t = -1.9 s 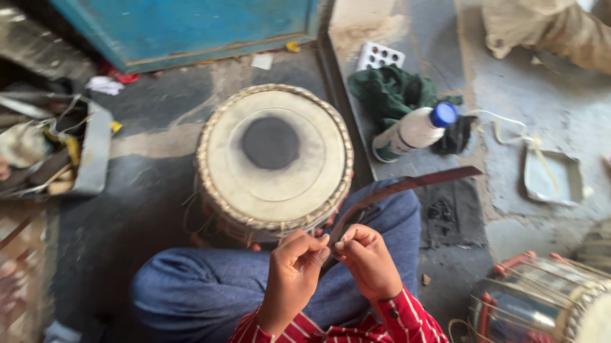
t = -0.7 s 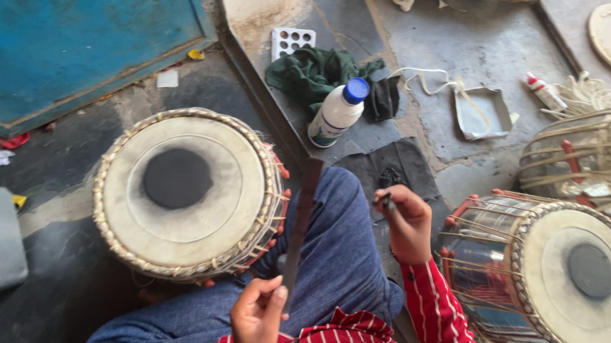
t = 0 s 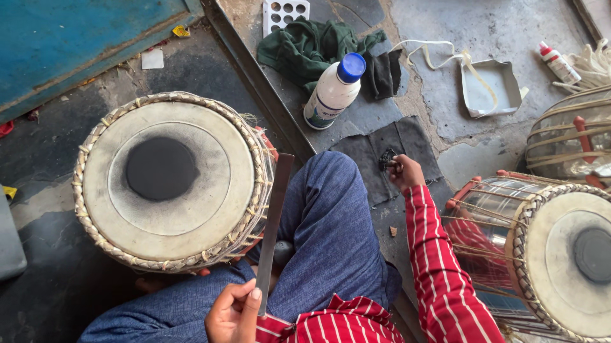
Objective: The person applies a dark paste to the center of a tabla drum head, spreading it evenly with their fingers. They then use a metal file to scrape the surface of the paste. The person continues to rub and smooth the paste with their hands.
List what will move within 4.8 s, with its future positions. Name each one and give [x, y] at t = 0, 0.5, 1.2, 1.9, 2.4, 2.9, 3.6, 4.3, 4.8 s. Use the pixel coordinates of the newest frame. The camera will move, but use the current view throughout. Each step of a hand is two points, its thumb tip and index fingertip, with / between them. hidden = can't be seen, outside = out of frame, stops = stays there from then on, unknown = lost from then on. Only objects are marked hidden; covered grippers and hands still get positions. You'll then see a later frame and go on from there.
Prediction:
tabla drum with black center: [173, 182] [173, 182] [173, 182] [173, 182] [173, 182] [173, 182] [202, 176] [219, 234] [217, 217]
long flat metal file: [273, 233] [272, 235] [278, 231] [276, 220] [292, 214] [409, 155] [359, 183] stops
flat dark gray cloth: [385, 158] [385, 158] [385, 158] [380, 160] [374, 166] [378, 172] stops
left hand: [258, 292]/[257, 286] [258, 294]/[257, 290] [269, 289]/[267, 284] [283, 277]/[280, 274] [300, 262]/[296, 260] [364, 230]/[354, 222] [146, 154]/[96, 140] [195, 246]/[103, 255] [177, 221]/[83, 215]
right hand: [393, 149]/[394, 156] [393, 149]/[387, 144] [391, 154]/[399, 133] [395, 143]/[401, 109] [390, 165]/[394, 155] [401, 164]/[398, 165] [331, 130]/[327, 115] [253, 121]/[226, 94] [280, 135]/[241, 105]

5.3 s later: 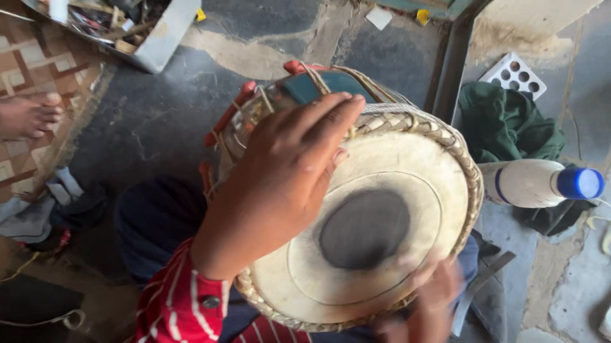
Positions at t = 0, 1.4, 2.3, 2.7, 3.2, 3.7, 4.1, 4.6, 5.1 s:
tabla drum with black center: [351, 202] [343, 216] [343, 215] [341, 211] [343, 213] [345, 213] [336, 195] [333, 200] [341, 203]
left hand: [339, 157]/[355, 101] [323, 157]/[351, 116] [316, 154]/[340, 111] [315, 146]/[338, 103] [317, 148]/[340, 108] [319, 154]/[342, 109] [391, 294]/[438, 234] [412, 248]/[411, 178] [431, 265]/[461, 197]
right hand: [385, 280]/[418, 238] [306, 300]/[361, 240] [344, 283]/[361, 245] [339, 279]/[380, 233] [308, 301]/[342, 242] [495, 178]/[491, 131] [448, 214]/[428, 136] [461, 174]/[436, 135] [476, 183]/[451, 138]

